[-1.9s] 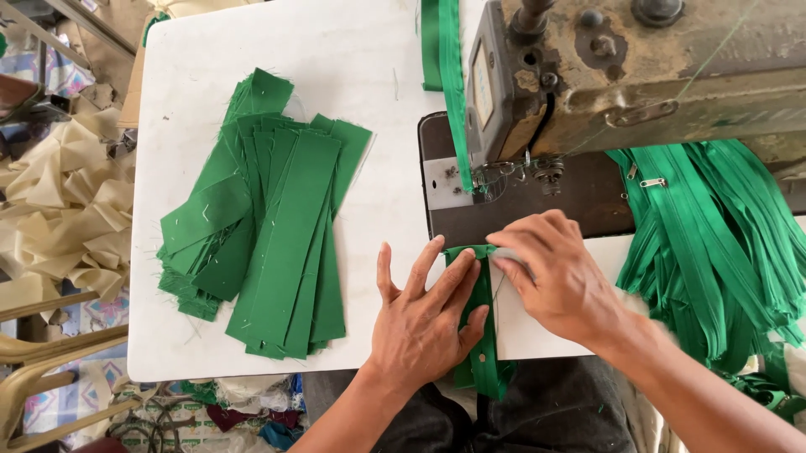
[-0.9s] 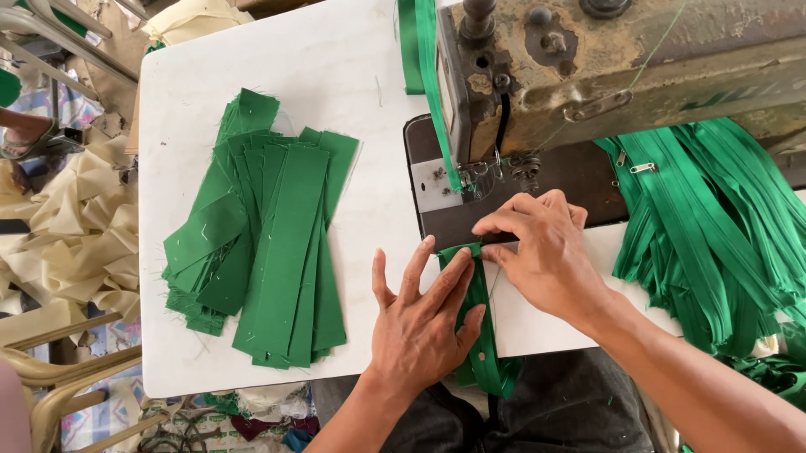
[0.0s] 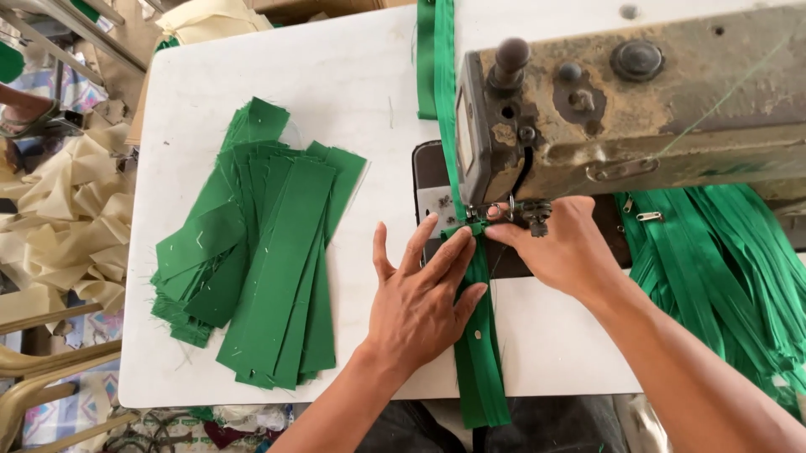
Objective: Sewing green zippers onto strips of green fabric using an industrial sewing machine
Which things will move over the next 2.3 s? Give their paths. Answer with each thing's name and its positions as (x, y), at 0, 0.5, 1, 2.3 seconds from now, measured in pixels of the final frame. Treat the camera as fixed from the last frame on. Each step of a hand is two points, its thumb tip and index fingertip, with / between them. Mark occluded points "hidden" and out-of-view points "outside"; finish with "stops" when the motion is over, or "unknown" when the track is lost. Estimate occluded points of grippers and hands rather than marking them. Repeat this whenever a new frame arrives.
green zipper on a green fabric strip: (477, 325) (478, 327) (480, 325) (478, 293)
right hand: (495, 224)/(497, 222) (499, 259)/(485, 243) (492, 265)/(482, 234) (489, 262)/(481, 222)

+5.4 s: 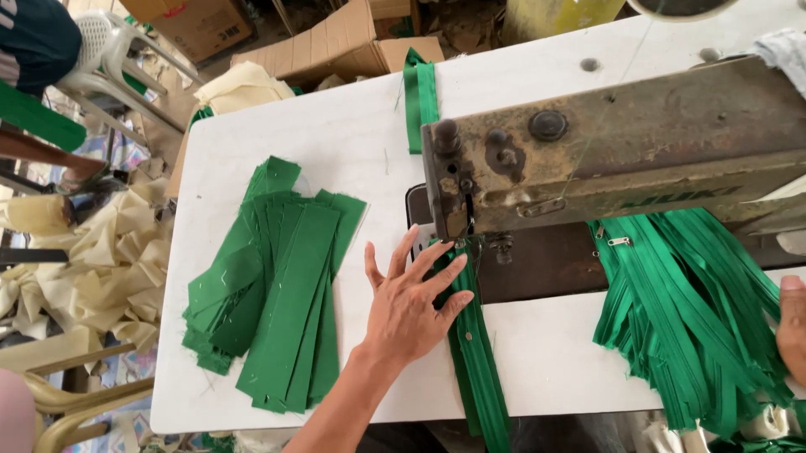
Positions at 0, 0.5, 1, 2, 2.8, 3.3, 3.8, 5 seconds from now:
green zipper on a green fabric strip: (472, 346) (472, 346) (471, 350) (478, 341) (472, 338) (468, 333) (470, 330) (466, 308)
left hand: (471, 292)/(466, 263) (472, 299)/(468, 269) (469, 294)/(468, 262) (482, 347)/(476, 370) (472, 357)/(461, 275) (471, 360)/(460, 273) (473, 362)/(464, 276) (466, 329)/(462, 282)

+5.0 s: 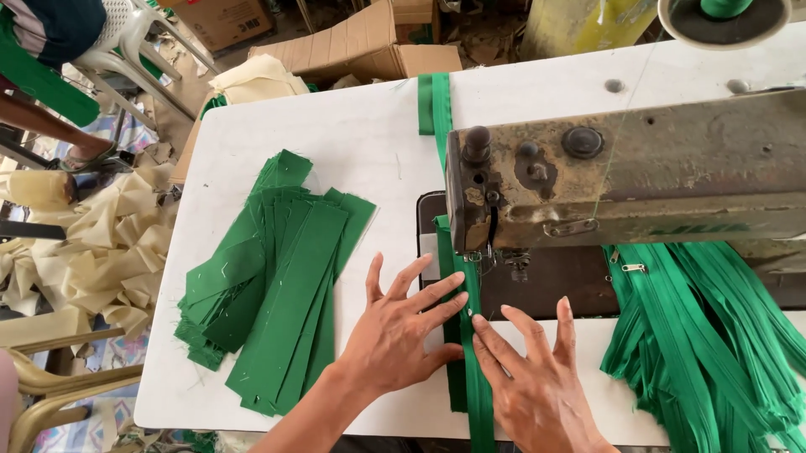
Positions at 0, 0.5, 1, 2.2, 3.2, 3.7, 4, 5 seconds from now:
green zipper on a green fabric strip: (466, 327) (467, 307) (464, 307) (464, 290) (472, 300) (465, 308) stops
left hand: (465, 350)/(464, 300) (462, 314)/(458, 262) (454, 297)/(443, 271) (455, 278)/(450, 283) (440, 213)/(441, 226) (446, 322)/(446, 298) (450, 336)/(454, 299) (456, 340)/(470, 319)
right hand: (493, 369)/(472, 337) (494, 325)/(471, 300) (490, 326)/(472, 296) (498, 336)/(470, 309) (507, 333)/(476, 305) (498, 331)/(473, 309) (495, 343)/(472, 323) (492, 368)/(476, 348)

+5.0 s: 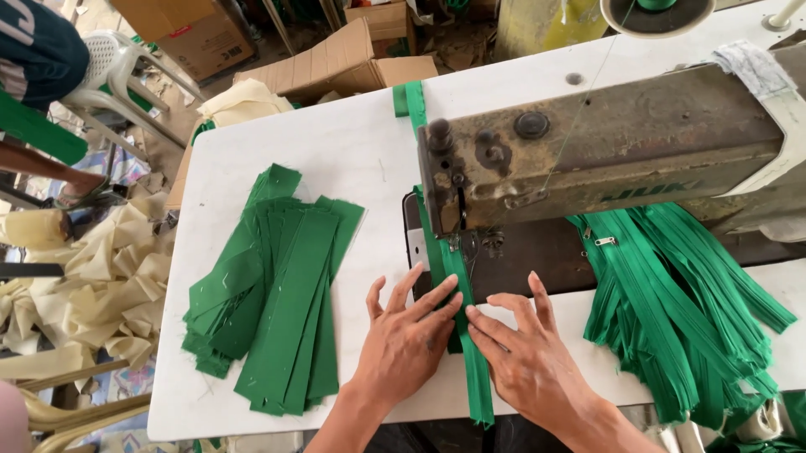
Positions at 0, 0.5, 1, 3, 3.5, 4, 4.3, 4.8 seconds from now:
green zipper on a green fabric strip: (456, 296) (452, 254) (451, 258) (429, 229) (435, 240) stops
left hand: (450, 322)/(461, 301) (441, 280)/(454, 264) (444, 294)/(458, 282) (454, 274)/(446, 261) (460, 291)/(452, 281) (454, 289)/(451, 280) (450, 278)/(448, 266) (445, 298)/(450, 269)
right hand: (486, 345)/(470, 328) (483, 293)/(465, 283) (478, 311)/(469, 298) unknown

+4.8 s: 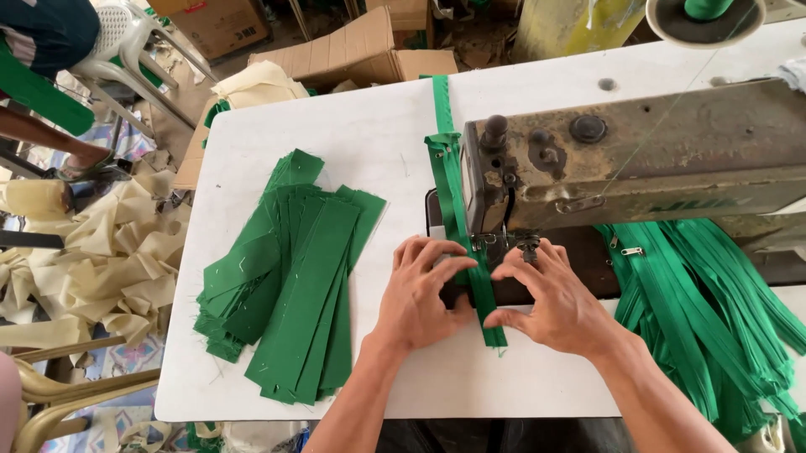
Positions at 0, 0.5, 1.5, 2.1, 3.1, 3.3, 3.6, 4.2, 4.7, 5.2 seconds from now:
green zipper on a green fabric strip: (461, 239) (456, 225) (453, 224) (453, 215) (459, 230) (463, 236) (464, 239) (468, 225) (467, 233) (463, 228)
left hand: (467, 296)/(476, 267) (483, 282)/(481, 264) (479, 258)/(470, 268) (465, 237)/(462, 247) (481, 265)/(475, 250) (474, 280)/(470, 254) (470, 273)/(470, 252) (479, 267)/(481, 255) stops
right hand: (490, 319)/(499, 281) (500, 279)/(504, 266) (487, 268)/(498, 283) (478, 259)/(494, 278) (493, 271)/(508, 276) (513, 265)/(521, 273) (498, 263)/(497, 254) (505, 269)/(491, 245) (506, 259)/(487, 247) (503, 262)/(488, 255)

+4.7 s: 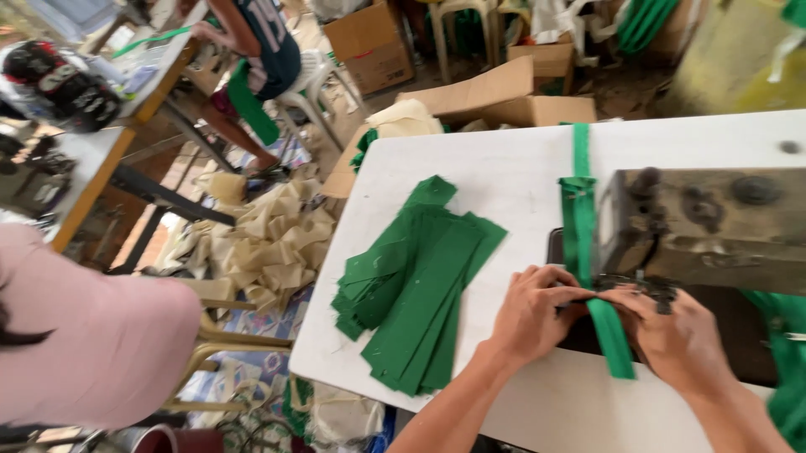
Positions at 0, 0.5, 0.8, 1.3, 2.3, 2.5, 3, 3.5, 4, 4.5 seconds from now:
green zipper on a green fabric strip: (583, 272) (580, 266) (578, 268) (574, 258) (578, 267) stops
left hand: (586, 306)/(594, 295) (589, 305)/(590, 296) (587, 300)/(587, 299) (577, 294)/(584, 297) (583, 292)/(587, 296) (582, 294)/(585, 300) (564, 312)/(582, 309) (543, 321)/(567, 302) (558, 337)/(580, 307) (564, 331)/(581, 303)
right hand: (623, 308)/(603, 291) (620, 309)/(603, 298) (628, 311)/(608, 297) (613, 306)/(608, 287) (609, 303)/(606, 296) (610, 298)/(605, 300) (614, 303)/(607, 314) (625, 348)/(598, 315) (623, 356)/(601, 322) (613, 369)/(601, 322)

